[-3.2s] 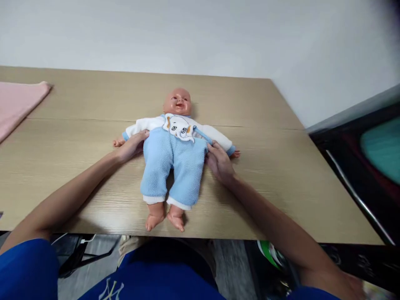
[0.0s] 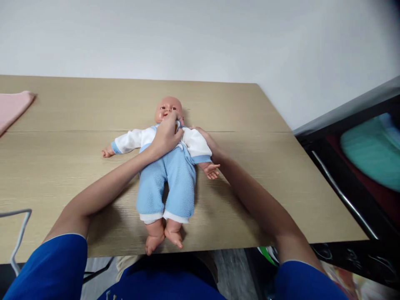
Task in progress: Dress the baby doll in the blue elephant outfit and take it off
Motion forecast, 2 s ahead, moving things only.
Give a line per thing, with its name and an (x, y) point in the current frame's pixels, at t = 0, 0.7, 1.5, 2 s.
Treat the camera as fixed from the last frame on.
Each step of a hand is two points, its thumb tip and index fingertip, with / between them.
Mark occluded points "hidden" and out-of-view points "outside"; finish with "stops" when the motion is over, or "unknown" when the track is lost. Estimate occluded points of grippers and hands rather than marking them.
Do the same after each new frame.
left hand: (177, 130)/(182, 124) (188, 134)/(190, 127) (190, 147)/(192, 141) (199, 152)/(201, 133)

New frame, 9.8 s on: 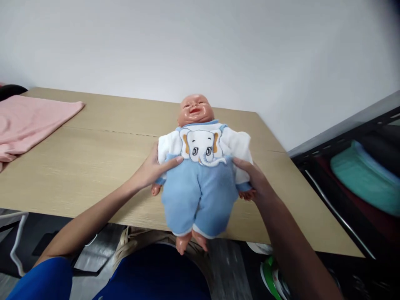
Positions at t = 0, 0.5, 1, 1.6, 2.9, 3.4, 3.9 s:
baby doll: (199, 163) outside (155, 281) (154, 284) (157, 271) (156, 265) (154, 271)
blue elephant overalls: (199, 183) outside (190, 275) (190, 279) hidden (195, 271) (193, 267)

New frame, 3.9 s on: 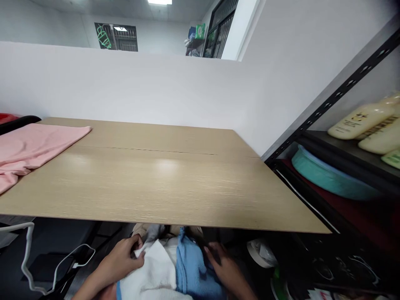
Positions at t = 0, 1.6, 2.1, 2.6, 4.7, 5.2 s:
baby doll: (156, 272) (157, 280) (158, 283) (157, 283) (169, 208) (170, 186)
blue elephant overalls: (195, 271) hidden (221, 238) (193, 234) stops
left hand: (143, 255)/(139, 252) (141, 250)/(136, 249) (140, 250)/(136, 247) (120, 233)/(117, 258) unknown

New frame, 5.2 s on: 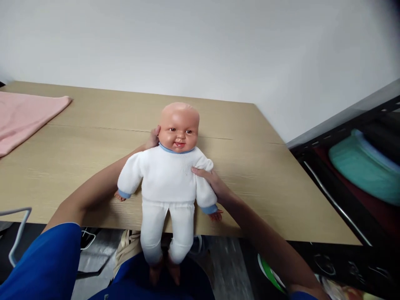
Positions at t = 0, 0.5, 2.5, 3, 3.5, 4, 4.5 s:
baby doll: (170, 185) (173, 166) (175, 150) (173, 150) (175, 154) stops
blue elephant overalls: (200, 266) (200, 266) (200, 266) (200, 266) (200, 266) (196, 240) (198, 264)
right hand: (189, 168)/(186, 164) (196, 156)/(190, 159) (198, 156)/(201, 152) (197, 155)/(200, 151) (220, 216)/(225, 204) (211, 234)/(209, 230) (211, 247)/(214, 239)

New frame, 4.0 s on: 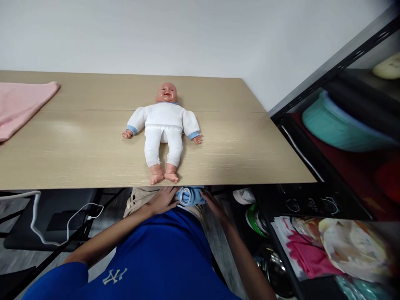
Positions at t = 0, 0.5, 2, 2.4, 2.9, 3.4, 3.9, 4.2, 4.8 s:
blue elephant overalls: (189, 197) (189, 206) (170, 186) (173, 171) (170, 168) (164, 156) (166, 157) (165, 156) (164, 162)
left hand: (180, 202)/(181, 189) (177, 232)/(179, 226) (160, 157)/(146, 144) (172, 158)/(169, 147) (162, 162)/(158, 153) (151, 146)/(156, 148) (157, 149)/(155, 155) (150, 158)/(154, 163) (158, 160)/(155, 159)
right hand: (202, 191)/(201, 191) (201, 197)/(204, 193) (177, 169)/(182, 166) (173, 154)/(171, 139) (166, 152)/(167, 150) (167, 143)/(159, 136) (176, 169)/(161, 160) (168, 165)/(156, 150) (165, 158)/(166, 155)

